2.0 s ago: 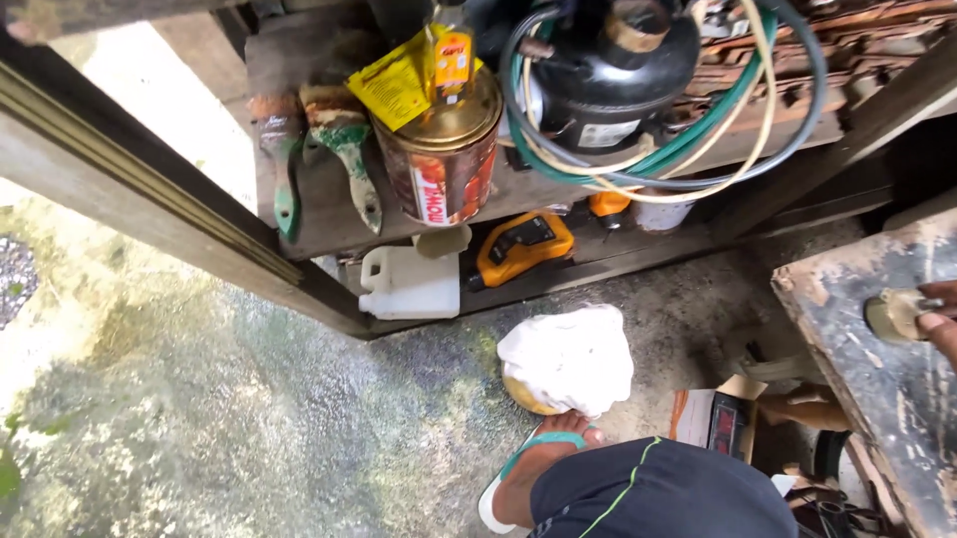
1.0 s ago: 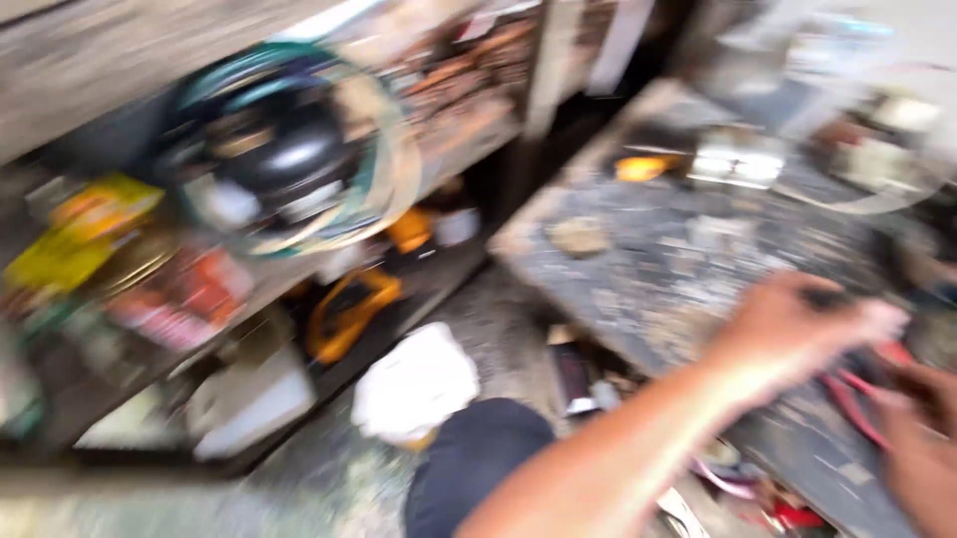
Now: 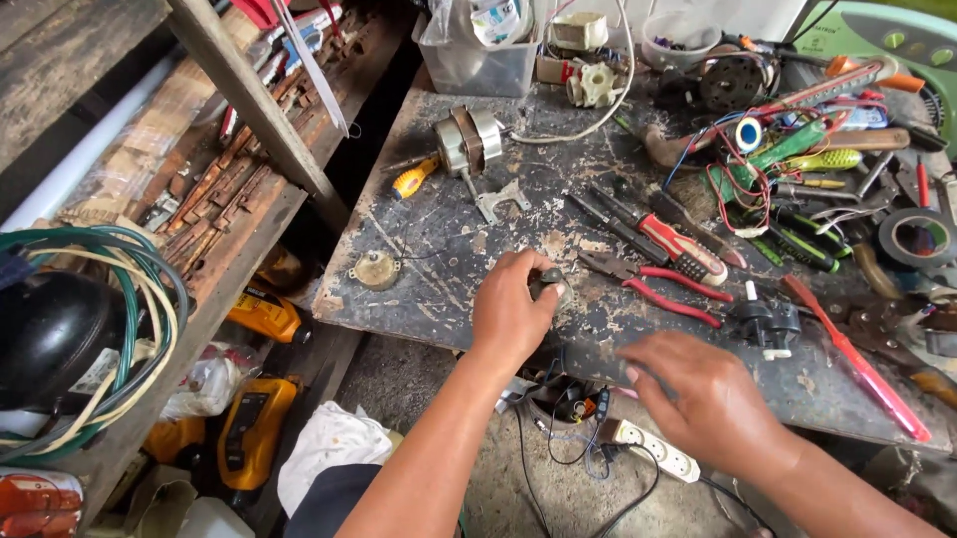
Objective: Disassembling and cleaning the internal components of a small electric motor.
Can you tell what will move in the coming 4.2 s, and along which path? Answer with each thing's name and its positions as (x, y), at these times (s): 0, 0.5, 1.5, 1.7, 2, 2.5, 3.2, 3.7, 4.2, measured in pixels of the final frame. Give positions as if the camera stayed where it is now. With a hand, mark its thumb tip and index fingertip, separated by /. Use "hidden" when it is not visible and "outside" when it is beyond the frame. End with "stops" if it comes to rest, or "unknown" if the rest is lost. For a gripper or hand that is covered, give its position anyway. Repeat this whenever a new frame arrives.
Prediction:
black power cord with plug and stripped ends: (532, 493) (530, 520) (562, 466) outside (578, 516) (588, 501) (563, 509) (549, 501) (542, 499)
left hand: (559, 287)/(550, 273) (547, 403)/(528, 385) (559, 405)/(561, 380) (560, 400)/(556, 379) (559, 395)/(555, 378) stops
right hand: (631, 377)/(618, 359) outside/(667, 530) (629, 459)/(627, 442) (621, 467)/(617, 446) (654, 444)/(656, 440) (654, 428)/(650, 436) (651, 441)/(639, 443) stops

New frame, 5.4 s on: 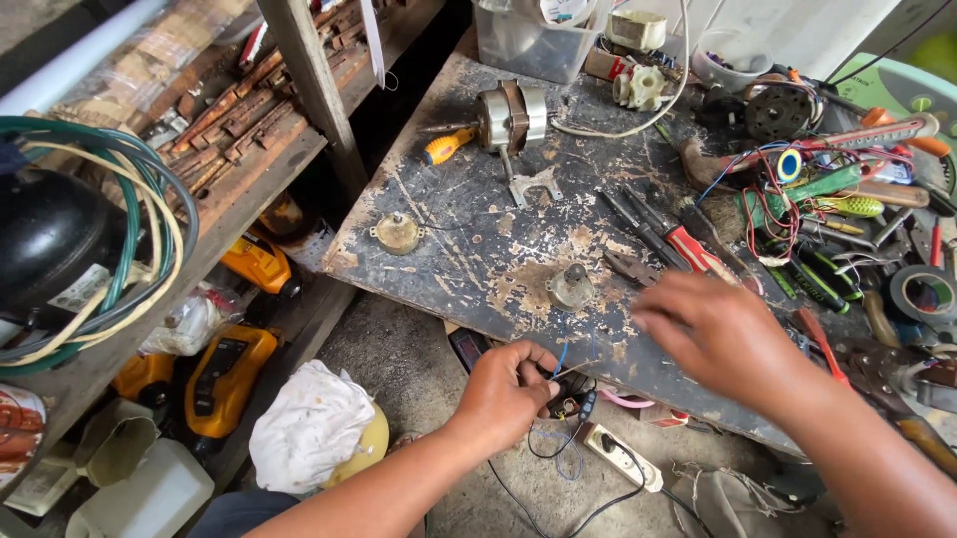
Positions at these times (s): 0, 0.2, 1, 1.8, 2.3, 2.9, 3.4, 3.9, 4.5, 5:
left hand: (553, 392)/(556, 373) (553, 390)/(556, 374) (553, 388)/(555, 375) (554, 387)/(555, 376) (554, 387)/(556, 377) (541, 375)/(542, 357) (524, 361)/(527, 342) stops
right hand: (641, 320)/(634, 315) (595, 276)/(578, 262) (603, 270)/(591, 281) (602, 270)/(589, 281) (601, 275)/(592, 280) (580, 278)/(579, 278) (586, 285)/(587, 284) (583, 290)/(580, 289) stops

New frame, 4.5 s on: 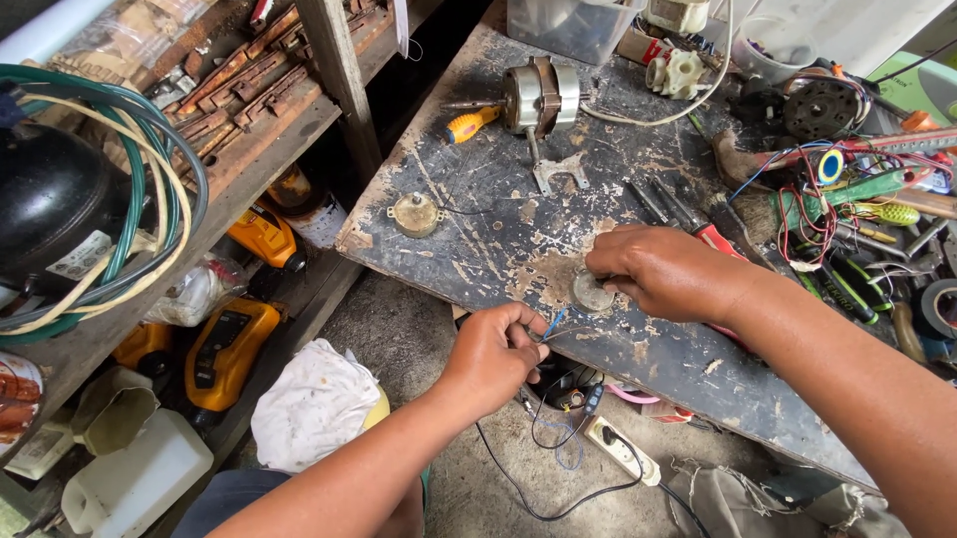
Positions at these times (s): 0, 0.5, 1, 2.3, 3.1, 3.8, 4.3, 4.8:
right hand: (606, 284)/(600, 285) (611, 286)/(599, 289) (610, 286)/(594, 288) (603, 286)/(602, 288) (602, 287)/(604, 290) (612, 293)/(616, 273) stops

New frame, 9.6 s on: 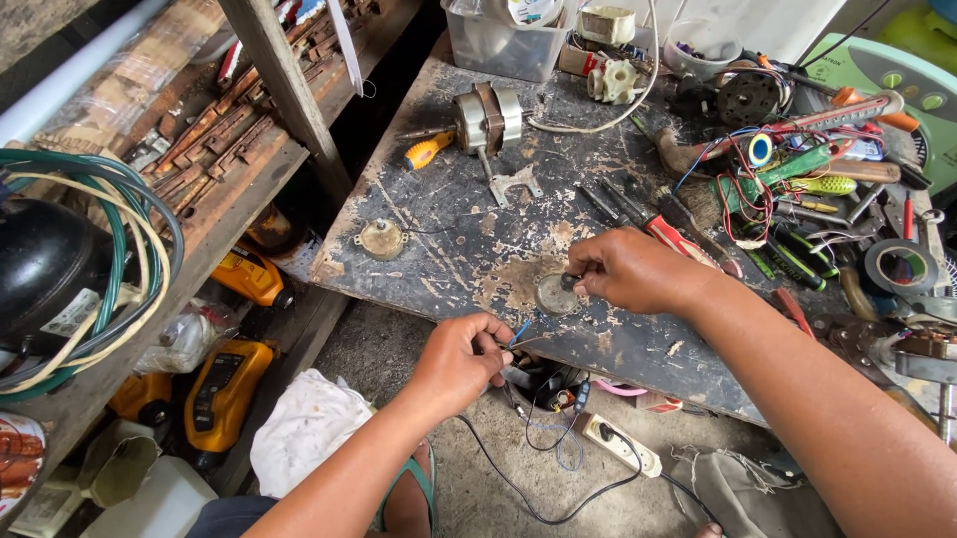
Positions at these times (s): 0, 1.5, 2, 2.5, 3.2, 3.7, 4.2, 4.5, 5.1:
black power cord with plug and stripped ends: (529, 510) (529, 509) (529, 508) (528, 511) (527, 511) (534, 508) (531, 532) (529, 522) (517, 507)
right hand: (577, 281)/(574, 283) (580, 280)/(574, 281) (583, 280)/(574, 280) (577, 284)/(572, 281) (570, 287)/(571, 281) (567, 291)/(573, 284) (567, 289)/(570, 280) (628, 306)/(625, 304) (598, 421)/(611, 427)

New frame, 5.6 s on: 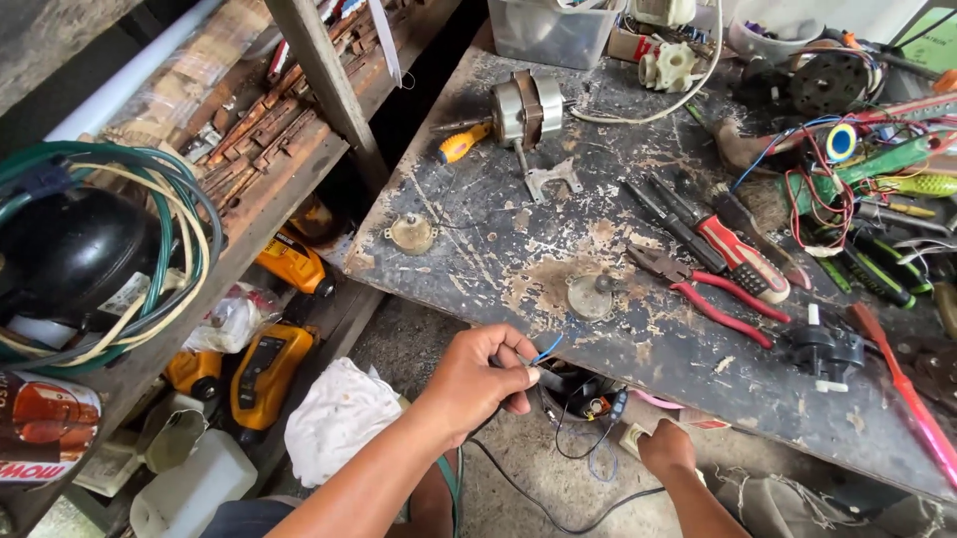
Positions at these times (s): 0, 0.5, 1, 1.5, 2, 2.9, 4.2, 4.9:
small round grey motor with black knob: (591, 296) (591, 296) (591, 296) (591, 296) (591, 296) (591, 296) (639, 251) (641, 303)
black power cord with plug and stripped ends: (541, 510) (496, 497) (485, 536) outside outside outside outside outside
left hand: (537, 372)/(533, 365) (538, 383)/(542, 369) (540, 369)/(539, 371) (535, 371)/(532, 366) (531, 369)/(527, 365) (488, 375)/(488, 375) (496, 384)/(507, 390) (596, 356)/(593, 294)
right hand: (647, 438)/(656, 440) (642, 433)/(655, 439) (594, 402)/(597, 398) (581, 348)/(571, 342) (586, 346)/(580, 345) (646, 296)/(648, 292) (612, 281)/(641, 233) (695, 286)/(636, 287)

